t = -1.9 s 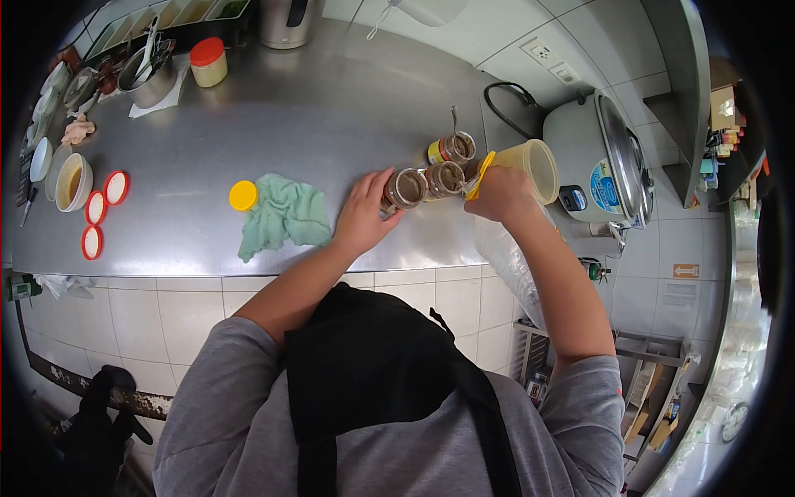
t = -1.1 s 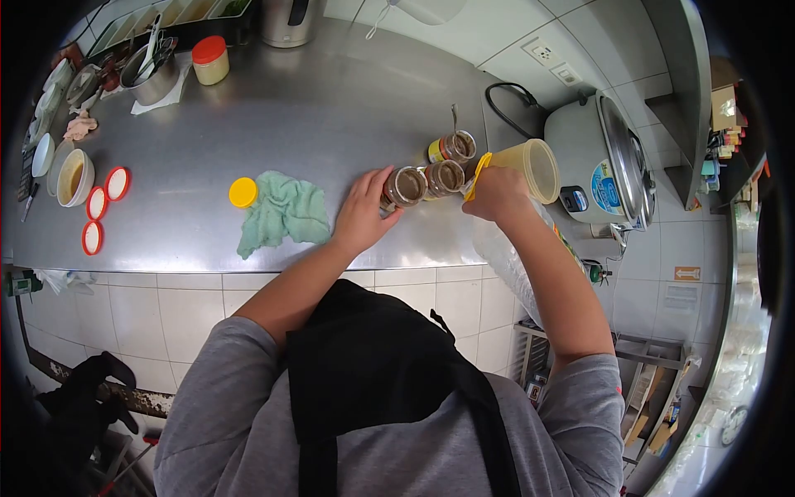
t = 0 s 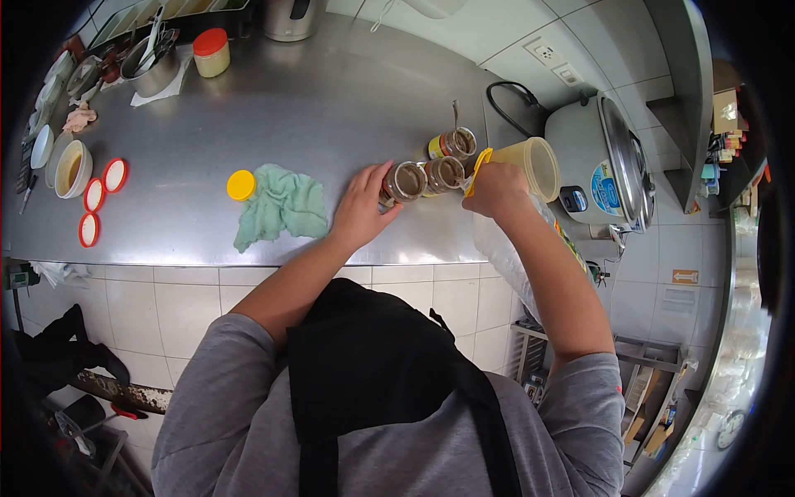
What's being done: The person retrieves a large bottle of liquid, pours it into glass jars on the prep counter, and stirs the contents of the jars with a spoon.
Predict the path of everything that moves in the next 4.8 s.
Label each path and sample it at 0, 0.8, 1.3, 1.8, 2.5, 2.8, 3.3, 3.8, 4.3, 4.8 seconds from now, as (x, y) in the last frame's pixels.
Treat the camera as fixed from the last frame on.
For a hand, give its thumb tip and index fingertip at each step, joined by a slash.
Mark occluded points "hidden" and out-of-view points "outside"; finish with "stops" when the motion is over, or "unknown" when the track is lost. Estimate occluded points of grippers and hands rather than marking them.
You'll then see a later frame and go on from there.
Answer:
large clear plastic bottle with yellow handle: (503, 246) (556, 272) (573, 211) stops
green cloth: (282, 205) (286, 195) (304, 185) stops
metal spoon: (456, 121) (456, 121) (456, 121) (453, 117) (499, 158) (510, 173) (425, 200) (436, 201) (449, 198) (422, 196)
left hand: (397, 206)/(388, 161) (307, 220)/(308, 208) (241, 204)/(238, 172) (280, 206)/(281, 173) (396, 218)/(401, 156) (400, 209)/(407, 162) (402, 209)/(411, 159) (399, 208)/(405, 162) (400, 209)/(408, 159) (401, 206)/(410, 152)
right hand: (475, 205)/(485, 191) (610, 251)/(617, 248) (596, 256)/(605, 259) (452, 122)/(461, 118) (517, 164)/(514, 160) (537, 191)/(531, 184) (428, 206)/(436, 196) (453, 207)/(451, 212) (473, 207)/(467, 205) (423, 196)/(432, 195)

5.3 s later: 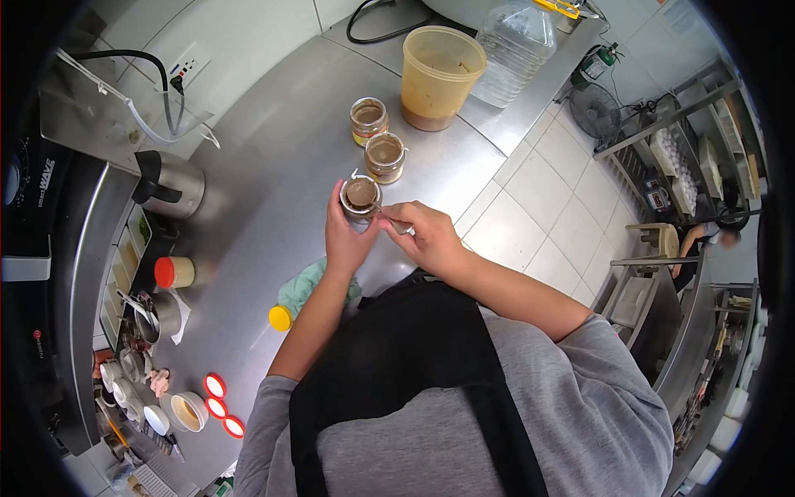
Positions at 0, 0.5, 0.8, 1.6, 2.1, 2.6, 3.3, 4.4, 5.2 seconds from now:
metal spoon: (383, 215) (378, 219) (376, 211) (379, 208) (379, 200) (388, 201) (382, 204) (383, 217) (385, 199)
right hand: (382, 227)/(386, 214) (379, 237)/(377, 219) (371, 220)/(375, 208) (379, 221)/(382, 207) (377, 208)/(379, 197) (398, 209)/(398, 202) (379, 217)/(390, 207) (381, 230)/(386, 221) (381, 203)/(386, 197)

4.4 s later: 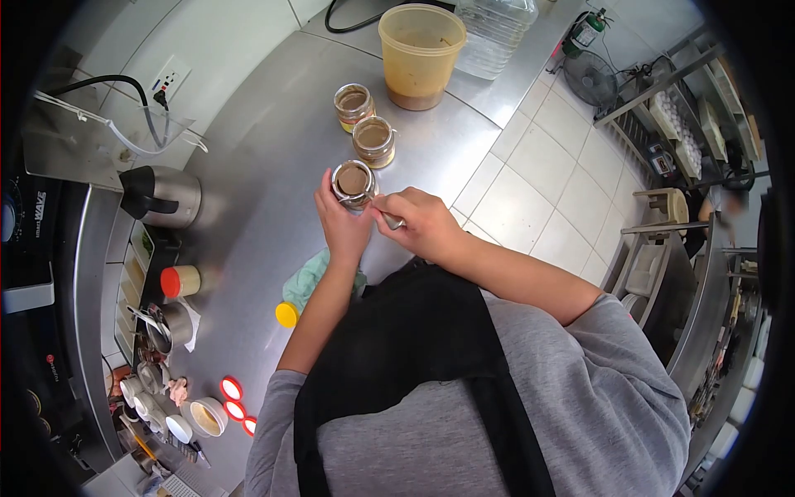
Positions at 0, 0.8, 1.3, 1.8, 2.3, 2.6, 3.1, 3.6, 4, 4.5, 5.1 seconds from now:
metal spoon: (374, 203) (374, 183) (378, 191) (375, 186) (362, 180) (366, 177) (375, 174) (368, 180) (336, 159) (349, 164) (360, 164)
right hand: (374, 216)/(378, 206) (372, 188)/(376, 182) (381, 201)/(393, 193) (381, 193)/(380, 184) (362, 188)/(359, 183) (364, 186)/(364, 178) (378, 179)/(382, 176) (369, 187)/(378, 173) (330, 152)/(341, 144) (343, 173)/(345, 169) (356, 160)/(365, 156)

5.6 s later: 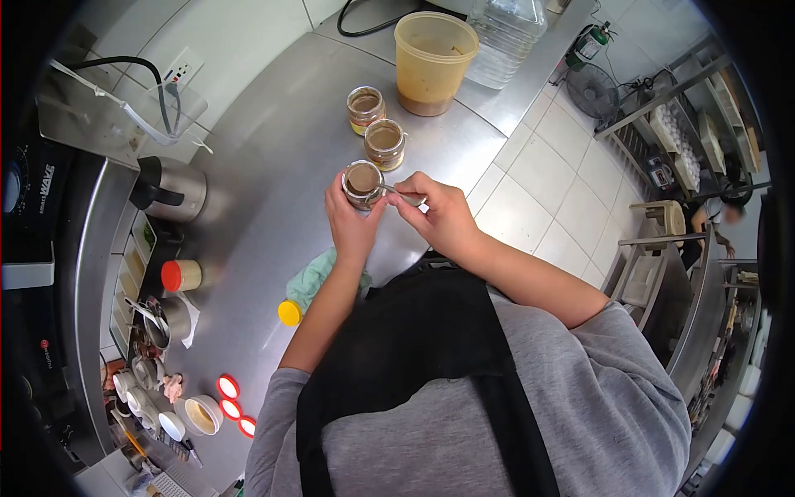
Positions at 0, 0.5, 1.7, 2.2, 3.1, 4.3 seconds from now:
metal spoon: (389, 189) (391, 187) (394, 180) (392, 195) (379, 208) (384, 187)
right hand: (392, 202)/(401, 192) (393, 198)/(402, 190) (402, 181)/(407, 180) (386, 205)/(401, 201) (379, 218)/(388, 211) (387, 191)/(395, 189)

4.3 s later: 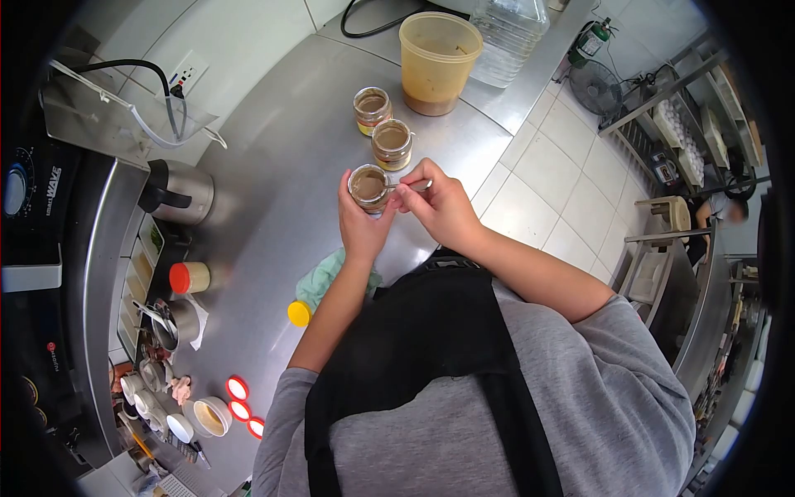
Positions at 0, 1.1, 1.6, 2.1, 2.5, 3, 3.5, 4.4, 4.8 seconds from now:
metal spoon: (394, 186) (385, 210) (382, 212) (379, 214) (377, 180) (378, 183) (381, 181) (387, 183) (382, 188)
right hand: (396, 190)/(404, 188) (397, 227)/(394, 220) (389, 221)/(386, 217) (382, 227)/(375, 217) (374, 181)/(378, 178) (376, 187)/(378, 179) (377, 189)/(382, 181) (400, 183)/(399, 178) (383, 191)/(378, 185)

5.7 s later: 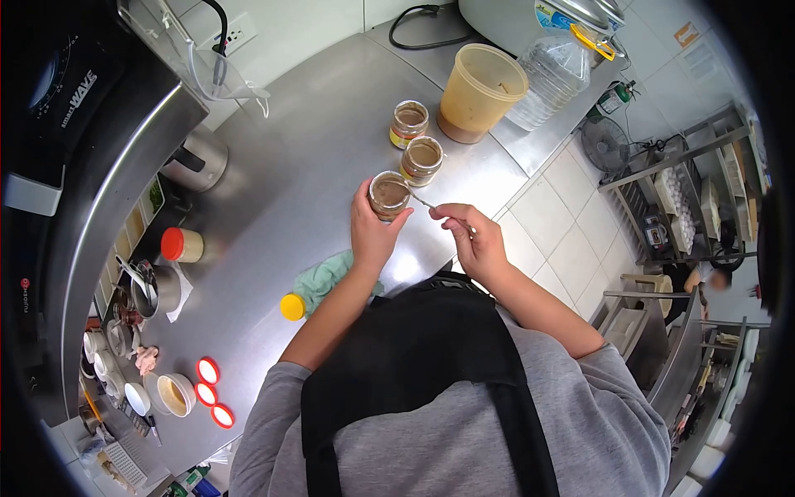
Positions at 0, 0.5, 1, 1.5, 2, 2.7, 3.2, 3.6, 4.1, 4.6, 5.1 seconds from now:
metal spoon: (424, 203) (466, 154) (427, 152) (462, 158) (462, 163) (461, 184) (457, 155) (464, 186) (462, 163) (467, 185) (438, 187)
glass jar of brown paste: (388, 196) (369, 187) (361, 185) stops
glass jar of brown paste: (421, 162) (421, 162) (421, 162) (431, 173) (420, 185) (417, 184) (422, 189) stops
left hand: (411, 212)/(369, 180) (393, 200)/(346, 174) (432, 230)/(406, 185) (444, 194)/(411, 153) (435, 206)/(410, 166) (432, 204)/(402, 165) (431, 209)/(410, 168) (437, 208)/(407, 174) (438, 210)/(409, 171) (434, 209)/(406, 172) (433, 211)/(404, 166)
right hand: (446, 220)/(440, 209) (494, 165)/(486, 157) (431, 155)/(431, 149) (474, 146)/(468, 152) (492, 142)/(480, 148) (495, 181)/(482, 181) (481, 123)/(466, 140) (501, 182)/(484, 182) (493, 129)/(472, 147) (506, 176)/(483, 181) (429, 183)/(432, 190)

